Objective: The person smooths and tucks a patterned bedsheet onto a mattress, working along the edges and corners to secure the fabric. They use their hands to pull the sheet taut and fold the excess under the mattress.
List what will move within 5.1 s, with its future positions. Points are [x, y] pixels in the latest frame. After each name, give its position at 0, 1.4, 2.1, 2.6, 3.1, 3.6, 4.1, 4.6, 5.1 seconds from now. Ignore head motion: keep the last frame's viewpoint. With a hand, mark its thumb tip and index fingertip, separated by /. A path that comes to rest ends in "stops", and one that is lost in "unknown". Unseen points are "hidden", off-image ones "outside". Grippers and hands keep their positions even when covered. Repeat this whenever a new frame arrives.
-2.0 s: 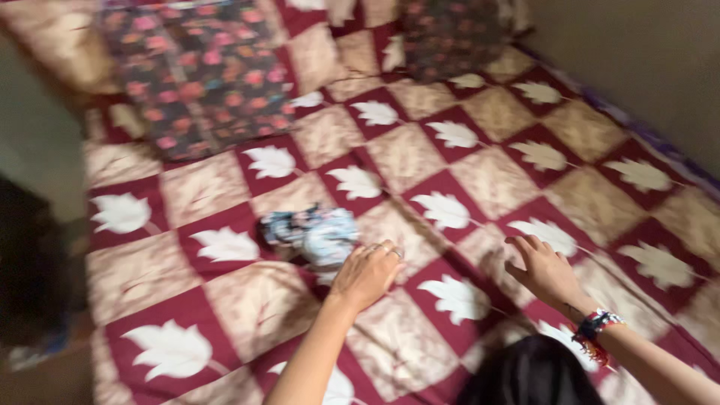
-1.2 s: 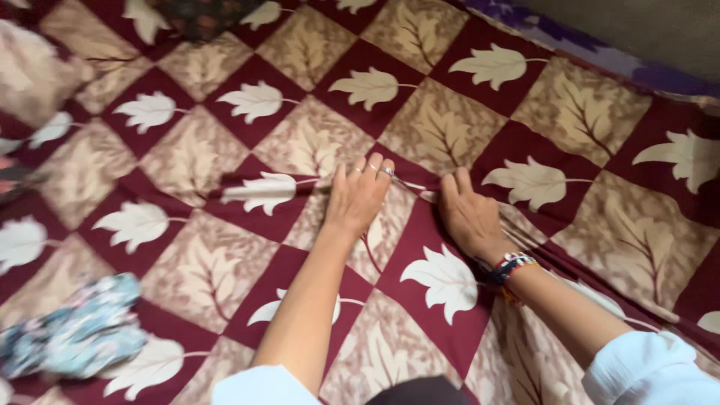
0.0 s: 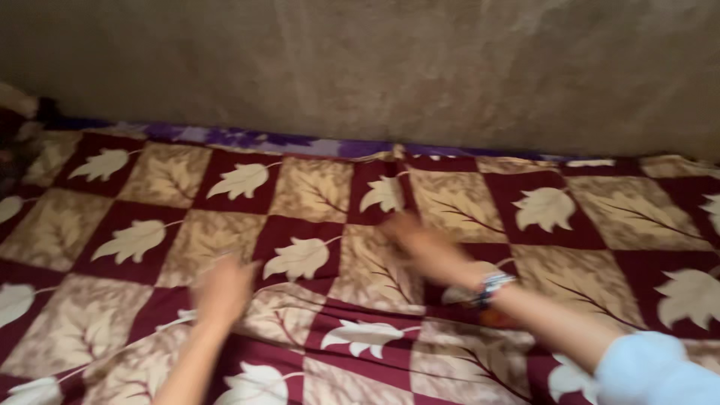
maroon and beige leaf-patterned bedsheet: [349, 276] [349, 276] [349, 276] [349, 276] [509, 209] [516, 206] [522, 211] [519, 210] [514, 214]
left hand: [256, 266]/[237, 265] [411, 195]/[423, 121] [287, 56]/outside [472, 151]/[461, 104] [510, 122]/[509, 123] [530, 135]/[525, 112] [543, 133]/[535, 123] [533, 135]/[528, 127] [531, 145]/[541, 127]
right hand: [394, 260]/[383, 235] outside/[710, 150] outside/[716, 98] [632, 155]/[618, 111] [583, 140]/[592, 128] [595, 127]/[597, 117] [584, 137]/[587, 133] [594, 138]/[587, 133] [576, 138]/[562, 131]

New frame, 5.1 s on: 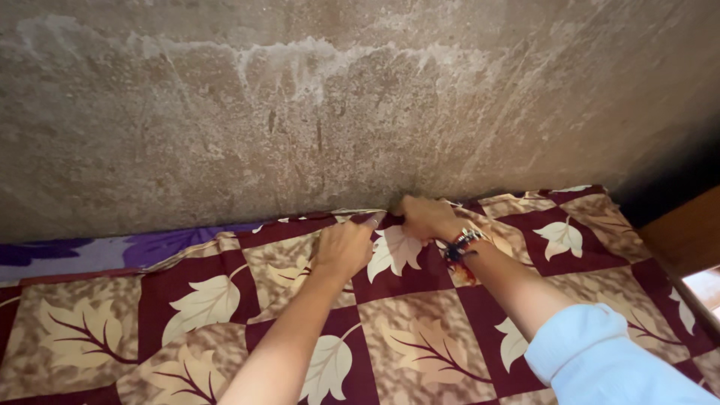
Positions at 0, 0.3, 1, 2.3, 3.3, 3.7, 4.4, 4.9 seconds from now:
maroon and beige leaf-patterned bedsheet: [371, 309] [376, 308] [437, 284] [429, 288] [430, 289] [428, 290] [418, 299] [410, 298]
left hand: [367, 241]/[375, 217] [374, 235]/[373, 222] [380, 230]/[378, 213] [480, 212]/[472, 203] [484, 222]/[470, 210] [462, 216]/[451, 211] [447, 222]/[440, 211] [439, 227]/[432, 219]
right hand: [410, 225]/[400, 213] [407, 222]/[394, 211] [522, 205]/[524, 188] [526, 209]/[517, 205] [492, 223]/[489, 209] [466, 205]/[474, 204] [453, 220]/[468, 214] [452, 225]/[447, 201]

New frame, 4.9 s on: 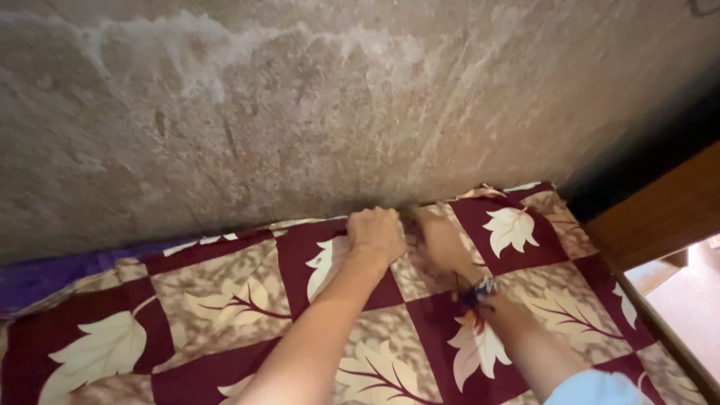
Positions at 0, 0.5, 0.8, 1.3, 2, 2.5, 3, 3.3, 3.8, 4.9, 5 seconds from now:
maroon and beige leaf-patterned bedsheet: [366, 309] [378, 313] [377, 313] [350, 316] [389, 303] [389, 303] [405, 273] [400, 269] [398, 282] [373, 296] [365, 293]
left hand: [393, 236]/[387, 228] [375, 235]/[374, 221] [378, 235]/[375, 221] [352, 317]/[352, 276] [432, 294]/[432, 271] [451, 276]/[448, 255] [475, 227]/[476, 205] [478, 215]/[486, 196] [505, 203]/[500, 187] [496, 202]/[479, 191] [474, 203]/[477, 183]
right hand: [407, 234]/[401, 208] [423, 252]/[412, 218] [442, 246]/[438, 213] [439, 243]/[439, 212] [466, 329]/[443, 304] [510, 260]/[504, 237] [519, 186]/[523, 179] [531, 173]/[548, 162] [527, 204]/[523, 176] [513, 194]/[490, 189] [508, 193]/[498, 191]

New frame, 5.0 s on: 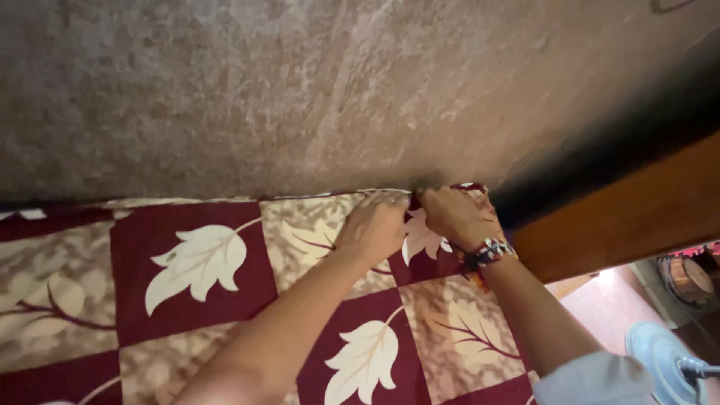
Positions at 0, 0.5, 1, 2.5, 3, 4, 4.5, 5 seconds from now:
maroon and beige leaf-patterned bedsheet: [287, 298] [284, 304] [271, 302] [258, 305] [257, 307] [262, 306] [256, 300] [272, 294]
left hand: [399, 218]/[406, 197] [396, 231]/[398, 203] [370, 219]/[375, 193] [357, 216]/[358, 186] [361, 212]/[362, 182] [358, 212]/[360, 180] [355, 217]/[358, 185] [359, 221]/[359, 196]
right hand: [439, 212]/[431, 208] [443, 223]/[430, 199] [432, 196]/[422, 188] [429, 195]/[423, 191] [419, 198]/[408, 192] [388, 204]/[383, 196] [425, 222]/[407, 192] [451, 217]/[437, 193]

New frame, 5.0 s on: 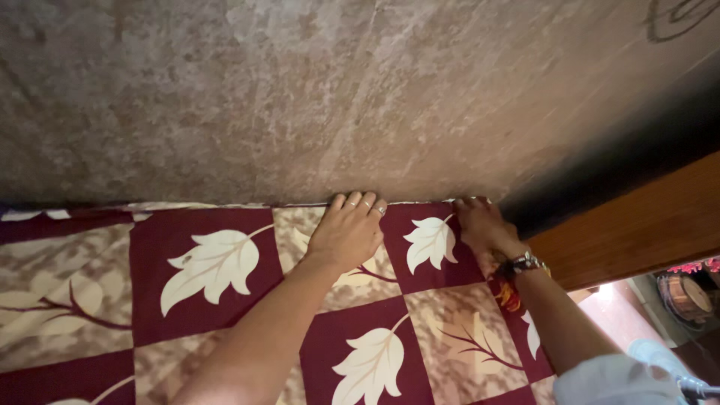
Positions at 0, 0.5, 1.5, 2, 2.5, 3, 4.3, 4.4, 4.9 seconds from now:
maroon and beige leaf-patterned bedsheet: [281, 298] [280, 302] [274, 308] [266, 312] [269, 312] [269, 313] [278, 304] stops
right hand: [466, 226]/[451, 201] [467, 220]/[451, 198] [483, 216]/[473, 201] [477, 211]/[468, 195] [482, 236]/[472, 205] [500, 216]/[493, 208] [480, 209]/[476, 197] [479, 209]/[473, 197] [478, 215]/[467, 199]

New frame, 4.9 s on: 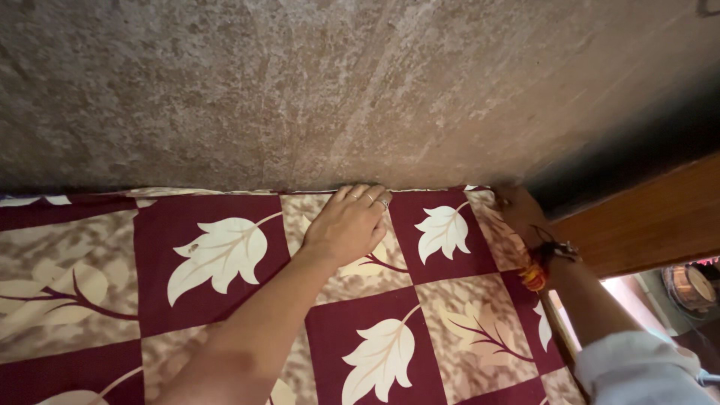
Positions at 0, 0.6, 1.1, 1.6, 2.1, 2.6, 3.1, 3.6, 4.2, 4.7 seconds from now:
maroon and beige leaf-patterned bedsheet: [287, 295] [287, 301] [284, 300] [280, 301] [280, 299] [276, 298] [277, 296] [275, 292] [271, 289] [266, 297]
right hand: [495, 215]/[485, 198] [503, 203]/[499, 188] [484, 210]/[480, 195] [486, 199]/[486, 195] [501, 217]/[489, 204] [478, 208]/[473, 201] [477, 214]/[460, 197] [464, 207]/[444, 191] [442, 217]/[426, 195] [425, 225]/[411, 212]

